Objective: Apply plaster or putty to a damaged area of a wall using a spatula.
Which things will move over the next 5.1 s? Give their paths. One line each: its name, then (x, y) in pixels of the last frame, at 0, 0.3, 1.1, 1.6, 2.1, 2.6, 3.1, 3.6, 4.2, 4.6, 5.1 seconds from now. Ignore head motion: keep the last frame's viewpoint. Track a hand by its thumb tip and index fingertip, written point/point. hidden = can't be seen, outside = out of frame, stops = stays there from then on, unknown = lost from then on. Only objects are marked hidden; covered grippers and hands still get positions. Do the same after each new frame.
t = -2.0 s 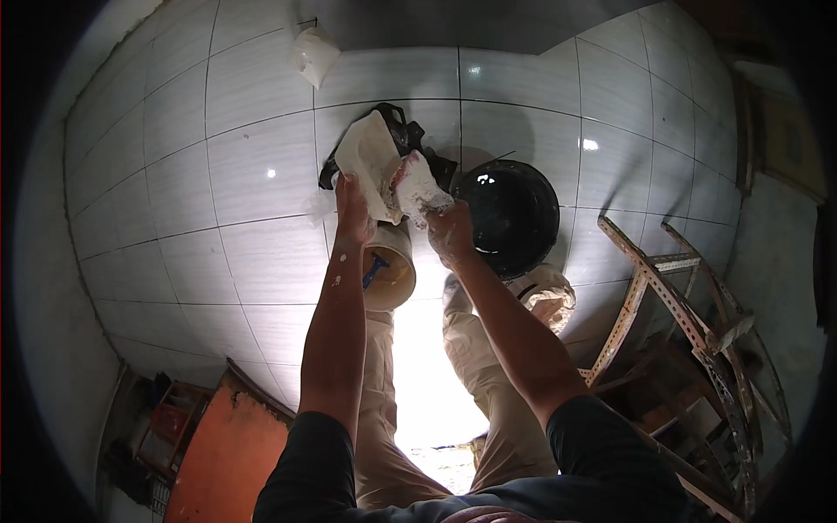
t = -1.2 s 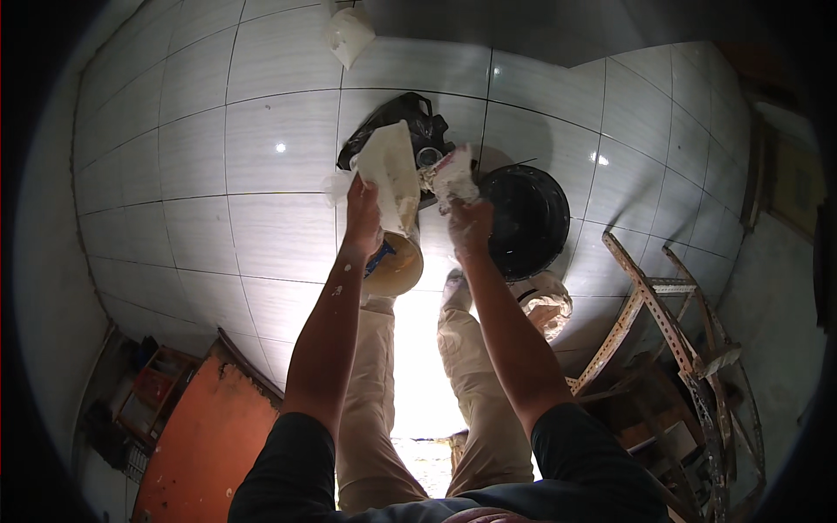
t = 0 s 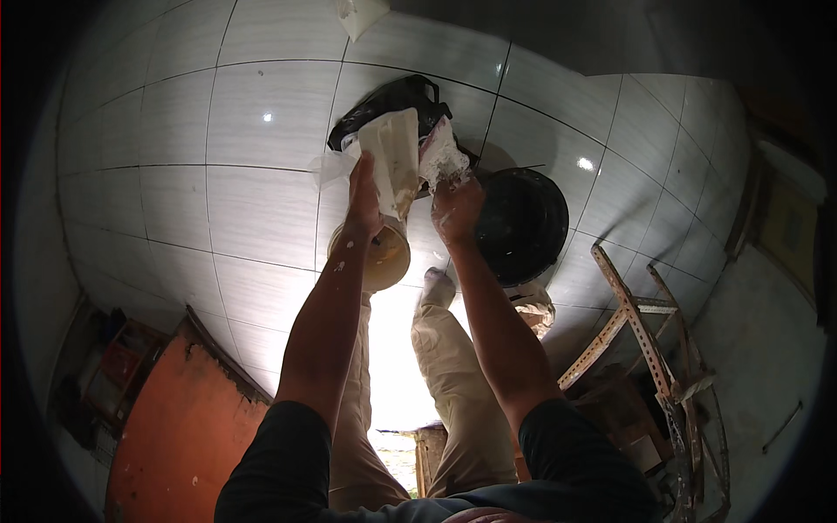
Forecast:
rectangular plastic mixing tray: (391, 160) (386, 145) (353, 205) (345, 239) (378, 262) (411, 277) (410, 272) (424, 263) (446, 239) (459, 244) (426, 250)
wide plaster-covered spatula: (442, 156) (452, 163) (381, 206) (373, 234) (408, 258) (442, 277) (439, 275) (455, 266) (477, 240) (477, 246) (454, 249)
small clear plastic cup: (427, 148) (427, 148) (427, 148) (427, 141) (441, 148) (526, 225) (481, 232) (494, 224) (553, 239) (519, 258) (500, 279)
left hand: (365, 154)/(384, 148) (356, 136)/(378, 132) (309, 202)/(350, 184) (303, 238)/(340, 216) (333, 264)/(369, 241) (369, 273)/(410, 253) (365, 269)/(405, 249) (387, 260)/(424, 245) (397, 243)/(442, 219) (405, 242)/(453, 228) (372, 253)/(426, 237)
right hand: (439, 178)/(445, 174) (456, 187)/(462, 179) (433, 145)/(447, 138) (430, 132)/(442, 132) (424, 148)/(454, 129) (510, 217)/(532, 213) (473, 227)/(486, 217) (503, 223)/(501, 214) (563, 244)/(571, 228) (506, 274)/(544, 254) (499, 288)/(536, 262)

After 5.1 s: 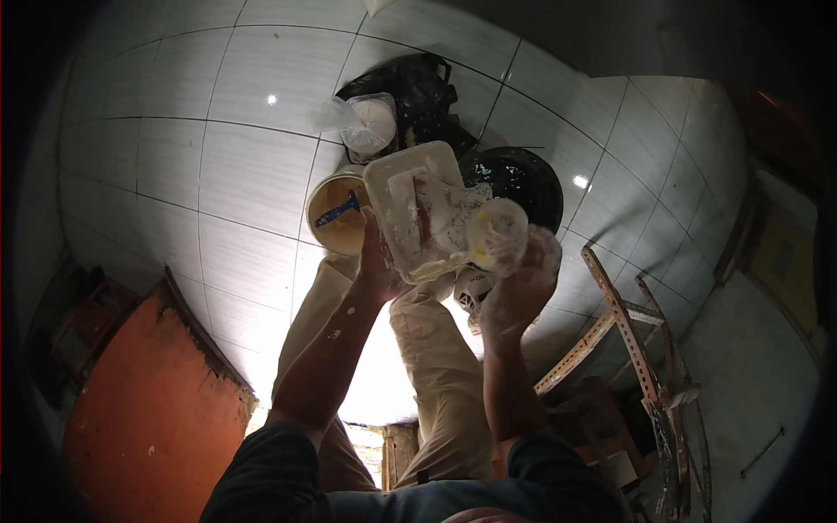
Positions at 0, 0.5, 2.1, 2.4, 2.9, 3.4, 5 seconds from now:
rectangular plastic mixing tray: (418, 212) (362, 201) (492, 331) (457, 306) (469, 312) (478, 317) (502, 292)
wide plaster-covered spatula: (447, 213) (399, 199) (498, 348) (466, 323) (478, 331) (488, 336) (510, 305)
small clear plastic cup: (497, 233) (441, 128) hidden hidden hidden hidden hidden
left hand: (361, 208)/(420, 200) (307, 210)/(355, 176) (478, 331)/(489, 307) (440, 299)/(452, 280) (444, 297)/(465, 288) (466, 304)/(472, 295) (479, 332)/(490, 285)
right hand: (494, 247)/(534, 227) (449, 124)/(462, 119) (509, 285)/(513, 287) (493, 271)/(489, 269) (498, 289)/(504, 288) (482, 287)/(482, 286) (487, 286)/(489, 288)

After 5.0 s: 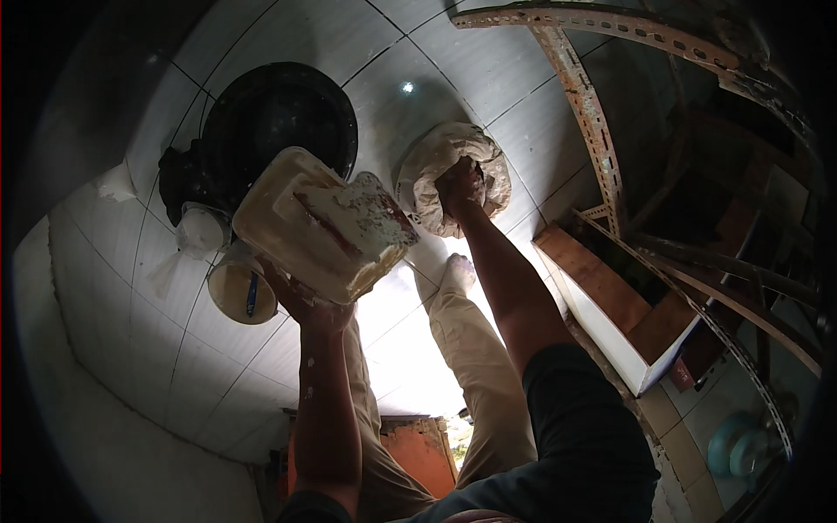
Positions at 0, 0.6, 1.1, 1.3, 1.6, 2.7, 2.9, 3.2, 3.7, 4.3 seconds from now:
rectangular plastic mixing tray: (314, 226) (287, 209) (266, 214) (297, 186) (305, 187) (301, 234) (316, 226) (326, 226) (303, 233) (284, 243)
wide plaster-covered spatula: (356, 216) (324, 192) (306, 197) (342, 170) (351, 171) (333, 213) (353, 205) (364, 205) (338, 210) (298, 229)
powder-coated scoop cup: hidden hidden hidden hidden hidden hidden hidden hidden (458, 200) (306, 210)
left hand: (353, 283)/(277, 250) (340, 253)/(245, 240) (303, 262)/(228, 245) (352, 241)/(248, 226) (360, 243)/(257, 225) (338, 279)/(271, 262) (344, 268)/(271, 253) (355, 267)/(282, 259) (262, 274)/(286, 222) (243, 273)/(274, 224)
right hand: (446, 172)/(458, 168) (430, 205)/(445, 202) (418, 195)/(440, 190) (458, 174)/(474, 171) (477, 165)/(483, 156) (445, 187)/(454, 179) (449, 185)/(466, 182) (437, 197)/(447, 187) (471, 204)/(467, 184) (320, 271)/(342, 146)

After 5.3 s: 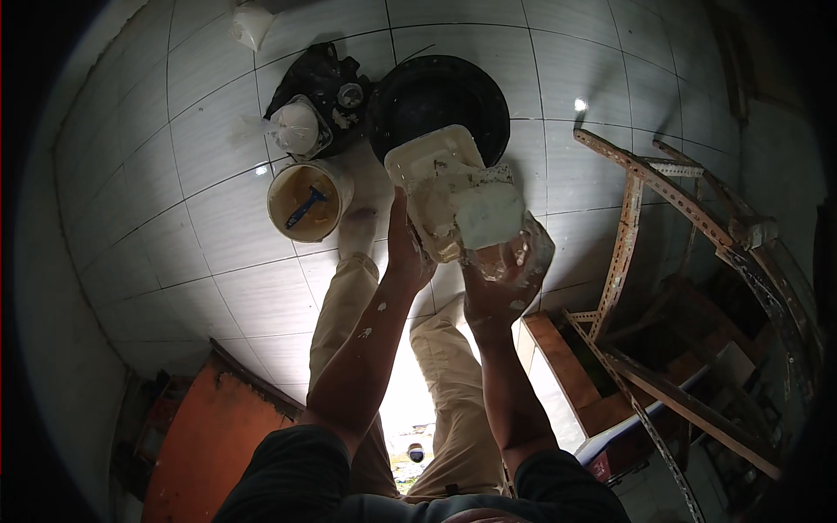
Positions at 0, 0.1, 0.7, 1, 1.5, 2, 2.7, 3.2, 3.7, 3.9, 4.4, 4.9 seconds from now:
rectangular plastic mixing tray: (438, 191) (437, 193) (448, 208) (451, 214) (451, 212) (454, 214) (459, 214) (455, 218) (468, 226) (520, 273) (699, 483) hidden
wide plaster-covered spatula: (464, 184) (463, 187) (476, 203) (470, 210) (487, 221) (473, 217) (485, 225) (494, 230) (503, 243) (548, 291) (701, 509) hidden
powder-coated scoop cup: (488, 216) (496, 222) (511, 239) (496, 230) (547, 250) (509, 219) (485, 212) (554, 247) hidden hidden hidden hidden
left hand: (394, 190)/(439, 183) (395, 191)/(439, 185) (407, 204)/(448, 196) (410, 210)/(447, 206) (411, 205)/(445, 201) (418, 210)/(448, 207) (425, 212)/(453, 207) (416, 212)/(441, 207) (437, 215)/(459, 208) (481, 255)/(506, 255) (719, 483)/(717, 449) unknown
right hand: (461, 250)/(526, 223) (465, 253)/(531, 231) (474, 267)/(537, 258) (468, 258)/(523, 243) (532, 269)/(566, 264) (479, 244)/(530, 233) (474, 239)/(515, 229) (546, 269)/(557, 262) (537, 276)/(534, 260) (583, 318)/(591, 289) (696, 521)/(703, 508) unknown

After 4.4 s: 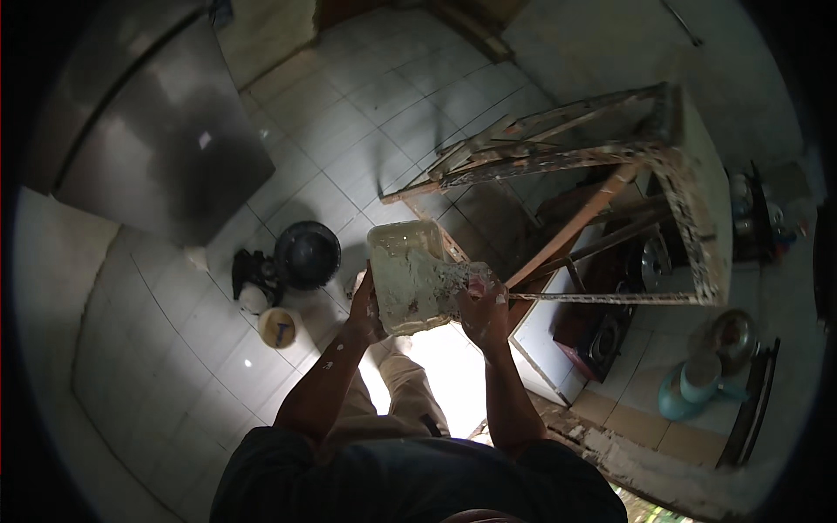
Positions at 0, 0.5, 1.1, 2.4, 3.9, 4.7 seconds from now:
rectangular plastic mixing tray: (409, 276) (464, 287) (596, 378) (639, 446) (641, 481) (628, 499)
wide plaster-covered spatula: (442, 282) (517, 292) (652, 381) (669, 456) (659, 472) (637, 516)
left hand: (367, 267)/(400, 261) (423, 247)/(481, 259) (592, 341)/(613, 364) (651, 423)/(650, 444) (659, 461)/(645, 483) (642, 484)/(629, 505)
right hand: (461, 290)/(464, 282) (540, 312)/(540, 308) (632, 403)/(635, 411) (658, 466)/(660, 465) (651, 485)/(654, 481) (634, 521)/(630, 519)

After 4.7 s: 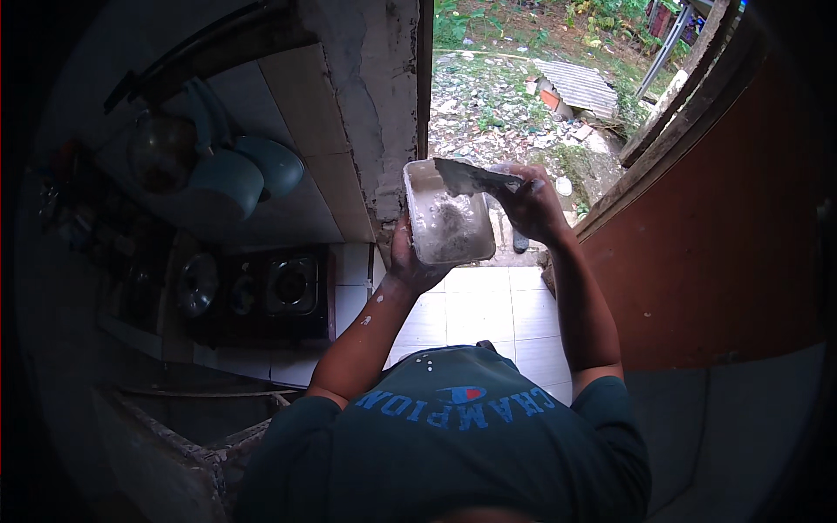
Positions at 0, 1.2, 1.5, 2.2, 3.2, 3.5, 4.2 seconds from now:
rectangular plastic mixing tray: (449, 213) (437, 200) (455, 211) (462, 216) (444, 205) (431, 199) (440, 204)
wide plaster-covered spatula: (471, 178) (444, 207) (453, 164) (443, 167) (424, 200) (429, 225) (438, 149)
left hand: (413, 205)/(457, 196) (405, 196)/(446, 184) (421, 198)/(462, 190) (419, 200)/(465, 195) (451, 227)/(452, 191) (395, 210)/(447, 197) (403, 196)/(444, 183)
right hand: (484, 185)/(481, 185) (470, 222)/(470, 223) (474, 180)/(471, 180) (467, 177)/(462, 176) (455, 206)/(442, 197) (461, 221)/(450, 214) (457, 156)/(452, 162)

